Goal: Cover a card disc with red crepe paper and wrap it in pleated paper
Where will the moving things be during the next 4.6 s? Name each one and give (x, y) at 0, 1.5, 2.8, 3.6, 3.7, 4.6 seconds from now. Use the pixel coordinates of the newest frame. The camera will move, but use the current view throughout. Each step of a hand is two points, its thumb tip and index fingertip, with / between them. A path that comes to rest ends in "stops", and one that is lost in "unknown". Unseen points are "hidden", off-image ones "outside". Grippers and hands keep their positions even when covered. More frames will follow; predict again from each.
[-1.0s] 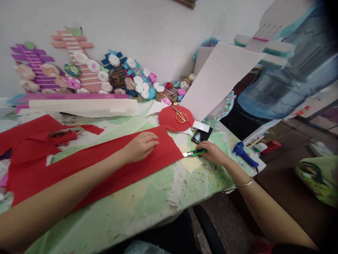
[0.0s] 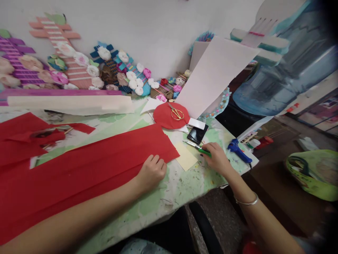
green utility knife: (202, 150) (211, 154) stops
left hand: (163, 165)/(161, 170) (159, 168)/(158, 172) (160, 170)/(159, 174) (162, 174)/(173, 166) (164, 174)/(175, 164) (166, 175)/(179, 162)
right hand: (201, 154)/(200, 151) (164, 165)/(166, 169) (165, 137)/(168, 137) (170, 136)/(171, 135) (175, 137)/(175, 136) (182, 159)/(181, 157)

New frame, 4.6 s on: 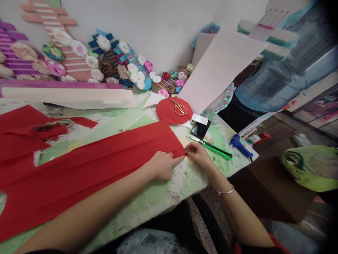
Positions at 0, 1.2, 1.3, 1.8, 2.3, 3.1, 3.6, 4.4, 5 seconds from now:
long red crepe paper sheet: (94, 169) (90, 170) (91, 170) (94, 170) (95, 171) (98, 167) (100, 168) (105, 166) (108, 165)
left hand: (172, 169)/(184, 156) (170, 168)/(180, 159) (168, 169)/(178, 160) (162, 171)/(170, 164) (155, 179)/(159, 170) (145, 184)/(152, 175) (130, 193)/(139, 184) (124, 206)/(132, 194) (84, 233)/(99, 212)
right hand: (186, 154)/(185, 151) (188, 156)/(186, 151) (188, 156)/(186, 151) (188, 156)/(186, 151) (187, 156)/(186, 151) (161, 181)/(156, 172) (170, 177)/(164, 171) (146, 193)/(140, 186) (145, 189)/(142, 190)

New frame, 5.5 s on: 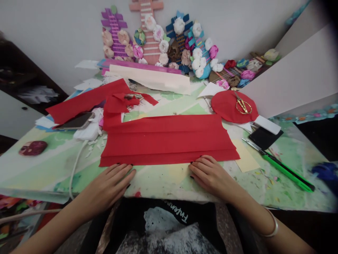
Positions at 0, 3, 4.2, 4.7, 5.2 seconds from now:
long red crepe paper sheet: (168, 140) (158, 143) (159, 143) (156, 142) (164, 141)
green utility knife: (283, 167) (277, 152) (263, 157) stops
left hand: (124, 184)/(135, 174) (200, 119)/(198, 118) (201, 118)/(200, 115) (196, 118)/(194, 119) (232, 149)/(234, 145)
right hand: (193, 175)/(189, 170) (291, 166)/(285, 158) (274, 162)/(264, 154) (276, 162)/(265, 154) (277, 164)/(266, 156)

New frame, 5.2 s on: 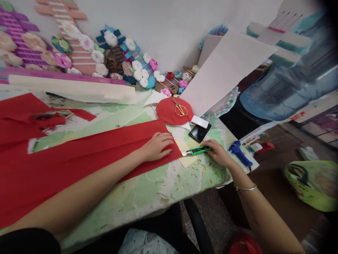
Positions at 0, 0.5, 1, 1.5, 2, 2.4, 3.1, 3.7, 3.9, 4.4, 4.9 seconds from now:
left hand: (171, 150)/(174, 145) (175, 162)/(178, 158) (175, 167)/(181, 161) (174, 168)/(181, 162) (175, 169)/(182, 154) (175, 170)/(183, 155) (175, 170)/(182, 154) (175, 170)/(182, 151) stops
right hand: (208, 151)/(200, 147) (208, 152)/(200, 147) (207, 151)/(199, 146) (207, 152)/(198, 147) (206, 152)/(198, 148) (206, 152)/(198, 148) (210, 155)/(202, 151) (209, 156)/(202, 151) (206, 155)/(198, 151) (211, 159)/(203, 153) (210, 160)/(202, 155)

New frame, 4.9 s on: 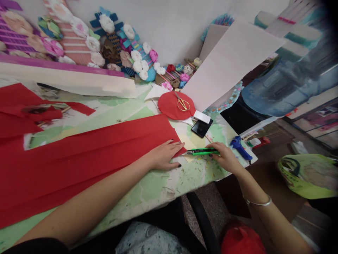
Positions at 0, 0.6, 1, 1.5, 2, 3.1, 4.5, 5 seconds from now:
green utility knife: (203, 152) (201, 152) (198, 151) (197, 152) (194, 150) (196, 153) (193, 156) (190, 156)
left hand: (180, 165)/(185, 145) (180, 166)/(185, 144) (168, 147)/(175, 135) (167, 149)/(172, 140) stops
right hand: (213, 155)/(206, 150) (212, 155)/(204, 150) (208, 153)/(200, 148) (205, 153)/(198, 148) (202, 151)/(195, 147) (205, 154)/(198, 149) (201, 158)/(196, 152) (198, 158)/(191, 153)

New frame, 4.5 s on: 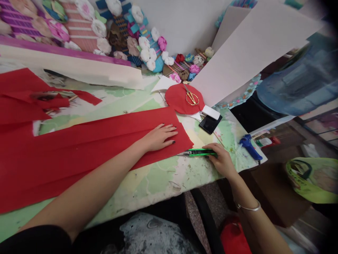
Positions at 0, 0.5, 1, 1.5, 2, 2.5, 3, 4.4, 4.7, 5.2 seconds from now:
green utility knife: (200, 152) (197, 152) (192, 151) (192, 152) (195, 156) (190, 157) (191, 154) (183, 156) (186, 157) (181, 157)
right hand: (209, 155)/(203, 149) (205, 154)/(199, 149) (201, 152)/(193, 147) (200, 153)/(193, 147) (204, 158)/(199, 152) (201, 159)/(195, 153) (201, 157)/(195, 151) (191, 159)/(185, 152) (194, 160)/(187, 153) (189, 160)/(183, 154)

